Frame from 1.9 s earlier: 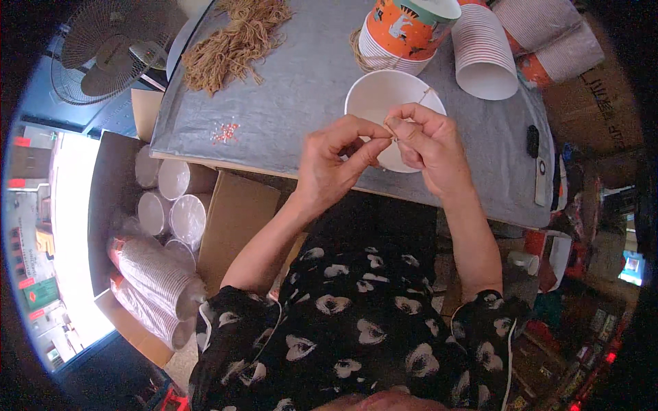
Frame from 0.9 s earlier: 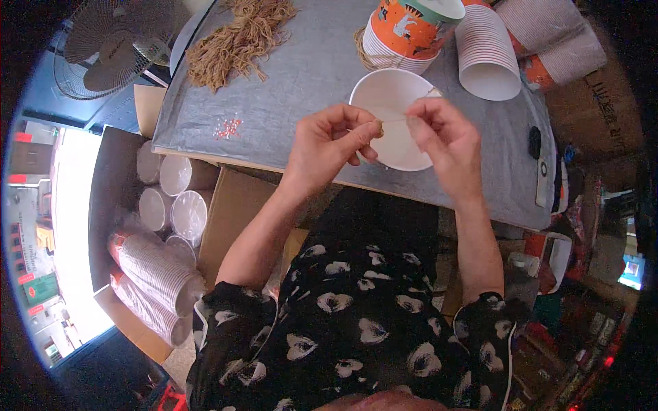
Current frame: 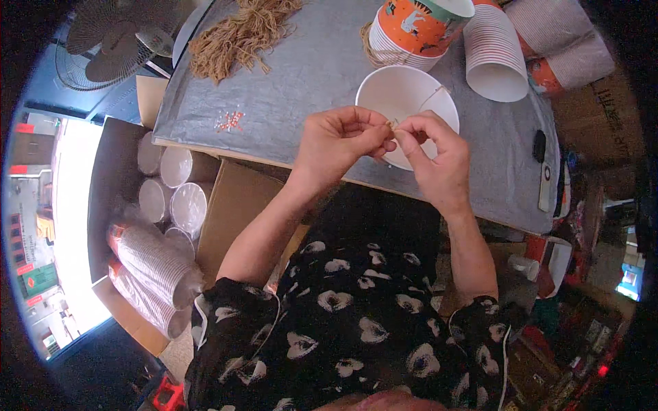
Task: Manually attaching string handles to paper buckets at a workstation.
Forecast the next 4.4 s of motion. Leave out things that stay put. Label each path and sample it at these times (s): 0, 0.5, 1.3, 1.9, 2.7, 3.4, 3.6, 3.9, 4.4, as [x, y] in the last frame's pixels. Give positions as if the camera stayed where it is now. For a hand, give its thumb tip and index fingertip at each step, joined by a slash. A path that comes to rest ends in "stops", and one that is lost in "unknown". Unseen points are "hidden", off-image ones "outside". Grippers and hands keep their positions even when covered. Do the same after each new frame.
piece of brown twine: [395, 124] [396, 127] [398, 128] [397, 137] [403, 135] stops
left hand: [384, 127]/[385, 125] [389, 134]/[388, 129] [391, 133]/[392, 131] [391, 141]/[387, 137] [392, 138]/[390, 132] stops

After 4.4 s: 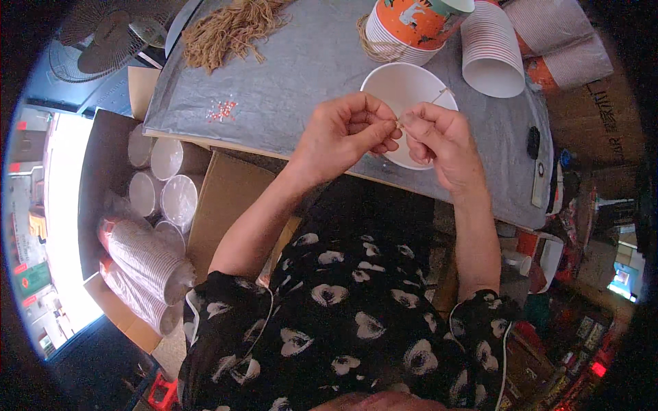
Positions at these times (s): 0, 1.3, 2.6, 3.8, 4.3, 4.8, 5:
left hand: [389, 123]/[390, 122] [389, 127]/[390, 122] [390, 127]/[388, 122] [386, 115]/[388, 119] [392, 116]/[393, 121] [395, 114]/[396, 120] [393, 110]/[396, 117]
right hand: [409, 117]/[401, 125] [413, 117]/[400, 122] [405, 122]/[397, 119] [403, 126]/[408, 120] [407, 125]/[412, 120] [407, 126]/[416, 120] [416, 124]/[424, 118]

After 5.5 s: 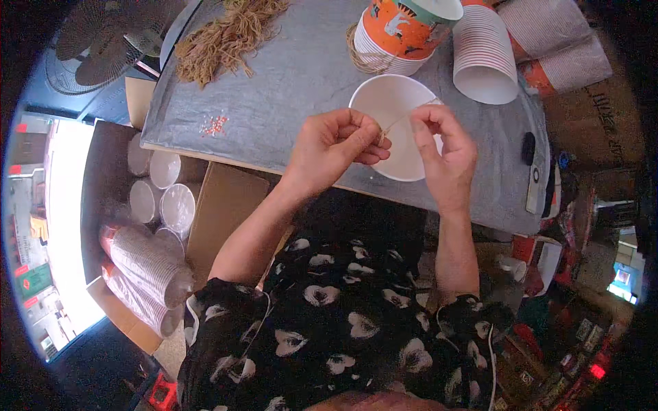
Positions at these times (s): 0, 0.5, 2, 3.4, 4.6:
paper bucket with white interior: [397, 123] [409, 111] stops
left hand: [373, 123]/[377, 131] [387, 114]/[390, 118] [384, 119]/[386, 123] [386, 115]/[381, 122] [377, 114]/[376, 115]
right hand: [415, 126]/[417, 117] [403, 122]/[400, 121] [384, 145]/[402, 135] [411, 124]/[398, 125] [407, 123]/[405, 127]

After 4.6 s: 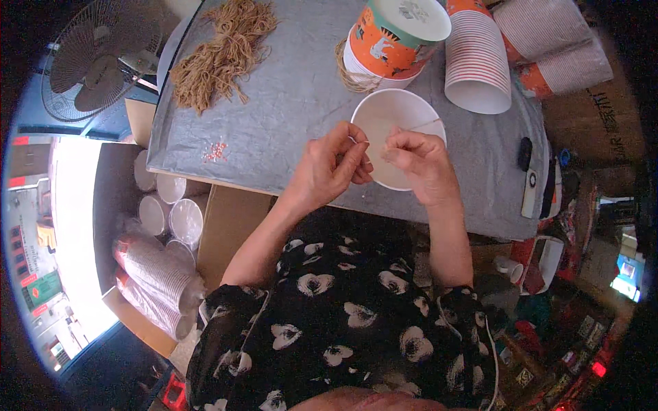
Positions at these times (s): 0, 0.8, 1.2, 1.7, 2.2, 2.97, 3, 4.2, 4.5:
paper bucket with white interior: [398, 134] [386, 122] [385, 126] [386, 129] [380, 134] stops
piece of brown twine: [378, 150] [382, 149] [380, 152] [398, 147] [389, 130] [395, 134] [394, 133] [379, 127] [376, 129]
left hand: [362, 146]/[362, 146] [357, 133]/[355, 139] [356, 135]/[354, 141] [393, 156]/[397, 161] [391, 147]/[389, 157] [386, 143]/[392, 154] [386, 143]/[392, 154] [368, 134]/[370, 126] [366, 136]/[367, 127]
right hand: [390, 155]/[388, 158] [387, 170]/[396, 149] [384, 171]/[390, 165] [407, 157]/[414, 155] [421, 135]/[412, 136] [410, 129]/[414, 130] [409, 127]/[414, 129] [380, 113]/[381, 123] [376, 120]/[377, 128]

